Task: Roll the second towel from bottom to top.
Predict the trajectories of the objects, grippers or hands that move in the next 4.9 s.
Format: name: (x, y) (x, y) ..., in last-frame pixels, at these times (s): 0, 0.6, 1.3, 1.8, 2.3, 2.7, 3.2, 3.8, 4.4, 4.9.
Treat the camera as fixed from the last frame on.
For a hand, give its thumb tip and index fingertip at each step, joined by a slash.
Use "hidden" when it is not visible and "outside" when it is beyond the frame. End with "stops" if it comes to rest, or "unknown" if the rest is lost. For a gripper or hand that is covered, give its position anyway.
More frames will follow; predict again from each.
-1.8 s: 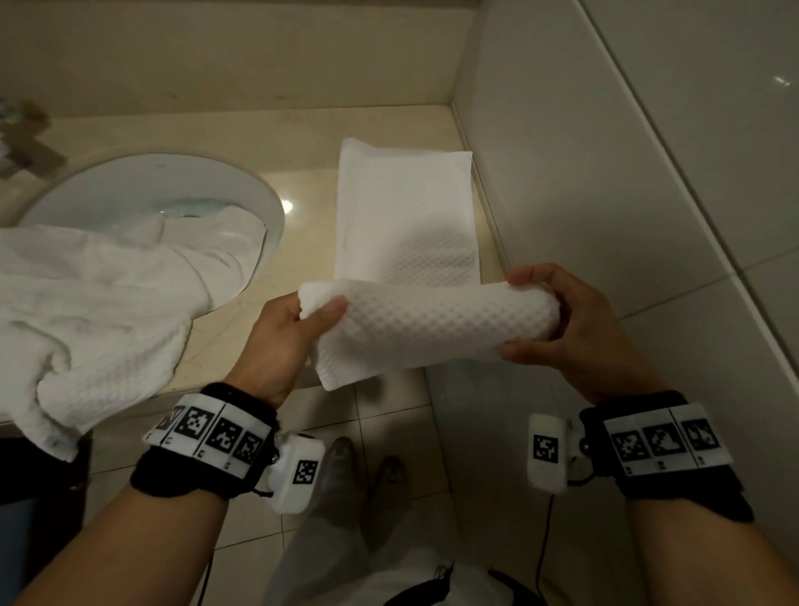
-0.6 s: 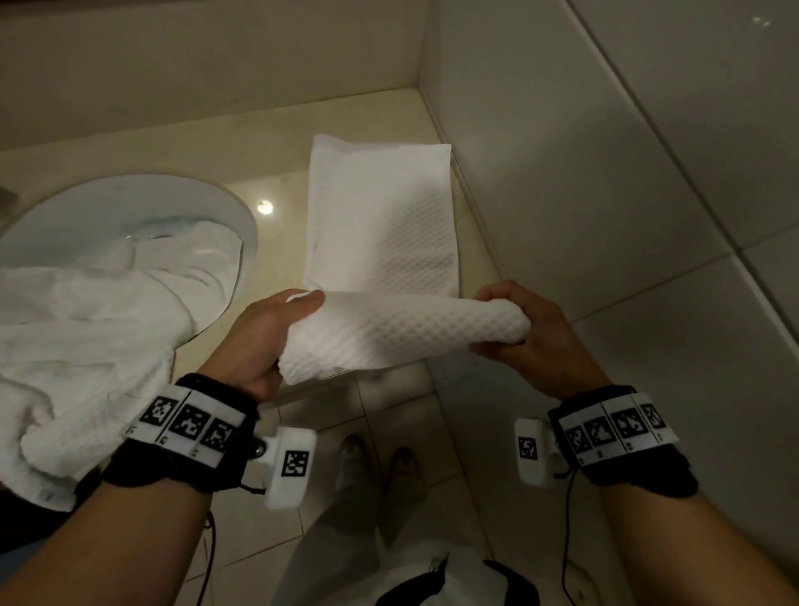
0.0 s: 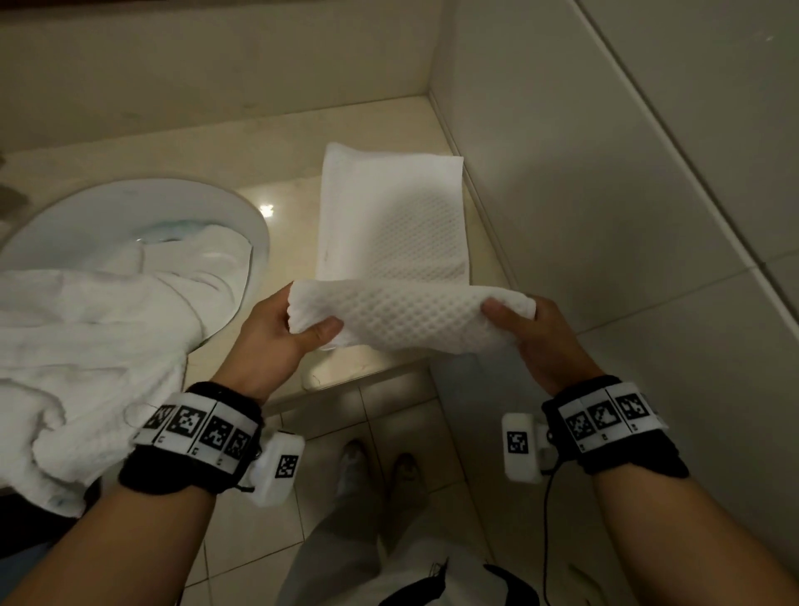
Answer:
white waffle-weave hand towel: (402, 306) (378, 299) (368, 302) (378, 269) (383, 253) (380, 250) (376, 255) (363, 267) (334, 273) (236, 225)
left hand: (342, 318)/(336, 293) (323, 287)/(317, 255) (312, 270)/(311, 294) (328, 309)/(314, 241) (312, 235)/(316, 242) (330, 256)/(317, 231) (324, 244)/(317, 239) (317, 243)/(316, 252) (294, 226)/(281, 250) (224, 200)/(214, 204)
right hand: (489, 302)/(476, 294) (457, 325)/(465, 292) (441, 334)/(443, 266) (439, 268)/(434, 266) (440, 261)/(450, 235) (435, 248)/(445, 225) (424, 262)/(434, 249) (388, 285)/(396, 260) (340, 278)/(343, 265) (241, 192)/(243, 219)

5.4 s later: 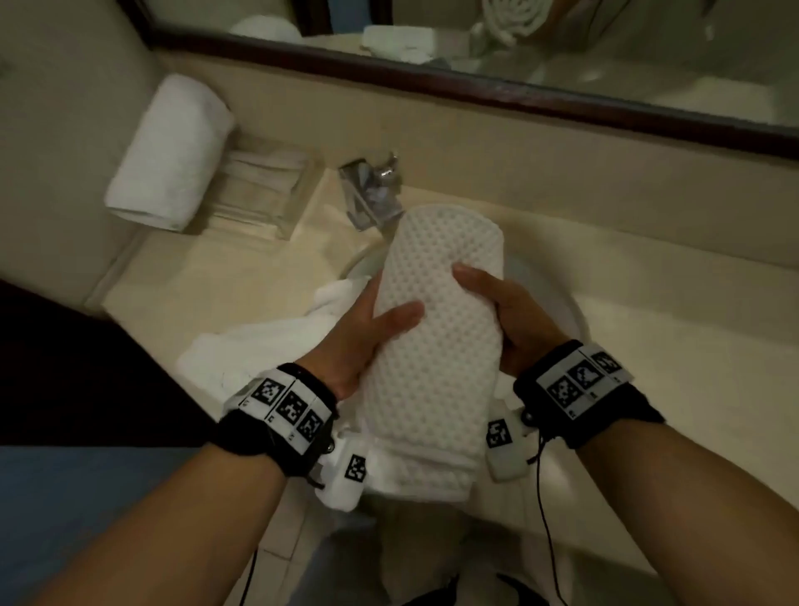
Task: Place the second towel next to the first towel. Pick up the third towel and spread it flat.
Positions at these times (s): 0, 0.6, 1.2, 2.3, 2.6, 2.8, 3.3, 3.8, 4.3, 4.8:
white waffle-weave hand towel: (433, 350) (244, 169) (248, 177) (223, 159) (226, 161) (230, 163) (220, 169) stops
white towel with embossed flower: (281, 350) (281, 350) (281, 350) (281, 350) (281, 350) (281, 350) (281, 350) (281, 350) (281, 350) (383, 462)
left hand: (427, 306)/(418, 267) (86, 189)/(151, 205) (207, 189)/(207, 205) (130, 163)/(187, 189) (136, 158)/(190, 189) (142, 175)/(186, 197) (207, 235)/(221, 246) (349, 260)/(349, 256) (412, 270)/(412, 274) (417, 310)/(411, 305)
right hand: (453, 269)/(435, 265) (212, 117)/(240, 125) (227, 107)/(267, 130) (209, 104)/(253, 112) (211, 104)/(256, 112) (220, 110)/(254, 126) (283, 153)/(280, 162) (447, 227)/(441, 224) (486, 284)/(483, 289) (475, 316)/(484, 304)

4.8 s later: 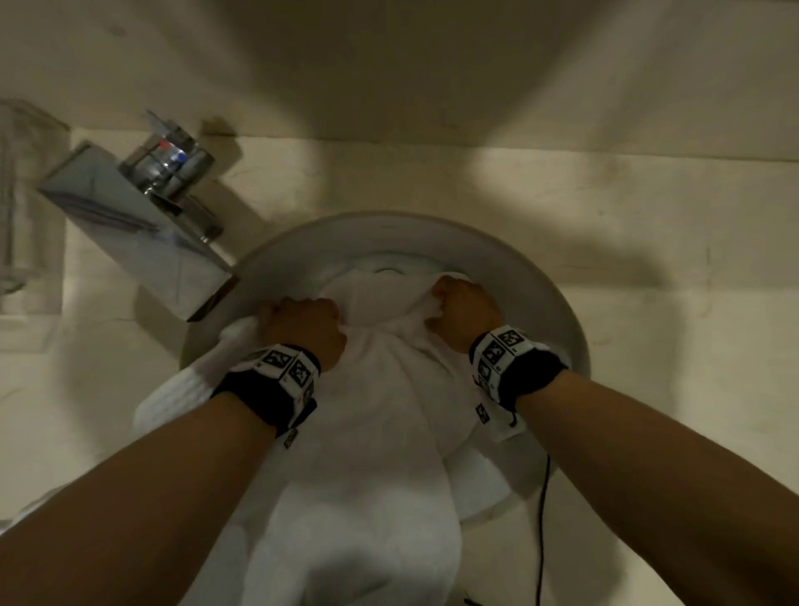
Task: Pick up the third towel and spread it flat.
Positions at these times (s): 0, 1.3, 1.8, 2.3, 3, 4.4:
white towel with embossed flower: (356, 450) (362, 497) outside outside hidden hidden
left hand: (344, 331)/(334, 317) (372, 342)/(339, 374) outside outside unknown
right hand: (427, 316)/(436, 287) (467, 356)/(511, 365) outside unknown

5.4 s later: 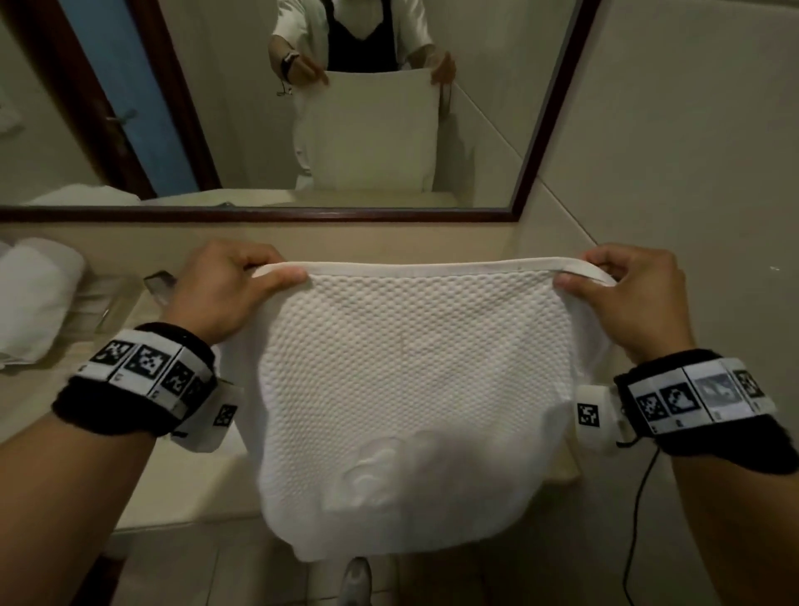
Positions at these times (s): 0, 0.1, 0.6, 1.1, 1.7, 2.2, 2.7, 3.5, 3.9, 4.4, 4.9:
white towel with embossed flower: (406, 431) (394, 411) (373, 370) (377, 365) (380, 380) (380, 390) (381, 398) (387, 391) (386, 403) (389, 401) (378, 388)
left hand: (306, 270)/(296, 282) (301, 257)/(292, 268) (307, 235)/(292, 247) (323, 251)/(304, 259) (337, 268)/(322, 280) (337, 277)/(315, 288) (299, 293)/(297, 295) (307, 276)/(286, 292) (291, 294)/(277, 301) (274, 296)/(279, 293) (282, 285)/(285, 284)
right hand: (556, 275)/(572, 268) (536, 266)/(548, 262) (487, 249)/(489, 244) (452, 253)/(455, 255) (447, 275)/(447, 275) (441, 285)/(455, 287) (447, 286)/(457, 290) (450, 279)/(464, 284) (457, 298)/(471, 301) (468, 289)/(469, 300) (458, 276)/(463, 285)

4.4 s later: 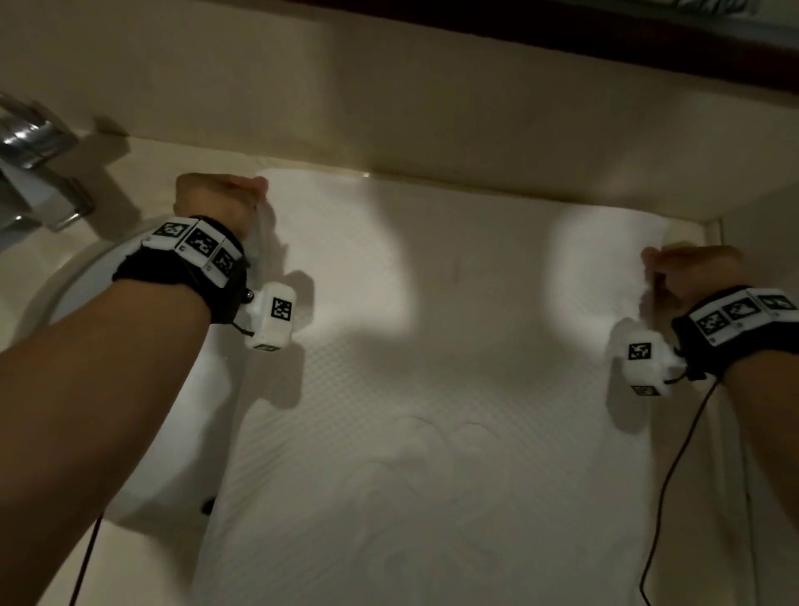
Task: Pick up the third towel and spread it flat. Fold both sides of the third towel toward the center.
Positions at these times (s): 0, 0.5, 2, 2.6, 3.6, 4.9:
white towel with embossed flower: (443, 431) (434, 451) (442, 493) (447, 491) (445, 454) (409, 473)
left hand: (255, 190)/(262, 189) (260, 191)/(266, 192) (216, 589)/outside outside/(205, 589) outside/(176, 586) (220, 315)/(222, 315)
right hand: (655, 246)/(644, 266) (686, 254)/(687, 280) (620, 588)/(612, 604) (652, 600)/outside outside (490, 319)/(483, 331)

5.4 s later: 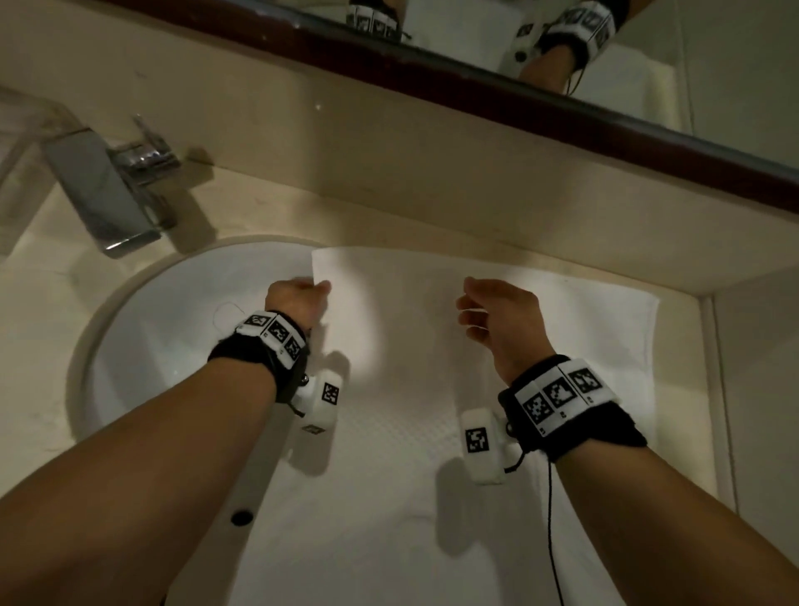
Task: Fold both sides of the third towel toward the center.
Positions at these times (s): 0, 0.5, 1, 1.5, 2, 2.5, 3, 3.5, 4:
white towel with embossed flower: (431, 444) (459, 468) (489, 489) (528, 482) (549, 484) (550, 474) (550, 476) (544, 491) (555, 518)
left hand: (323, 278)/(323, 285) (390, 257)/(398, 260) (474, 342)/(452, 343) (574, 402)/(559, 414) (626, 419)/(594, 425) (630, 390)/(602, 406) (640, 413)/(641, 425) (638, 459)/(623, 444) (563, 567)/(563, 562)
right hand: (466, 282)/(462, 289) (389, 231)/(396, 250) (494, 249)/(481, 267) (623, 266)/(609, 283) (661, 286)/(653, 293) (645, 301)/(638, 296) (651, 308)/(668, 306) (658, 318)/(671, 333) (572, 484)/(603, 519)

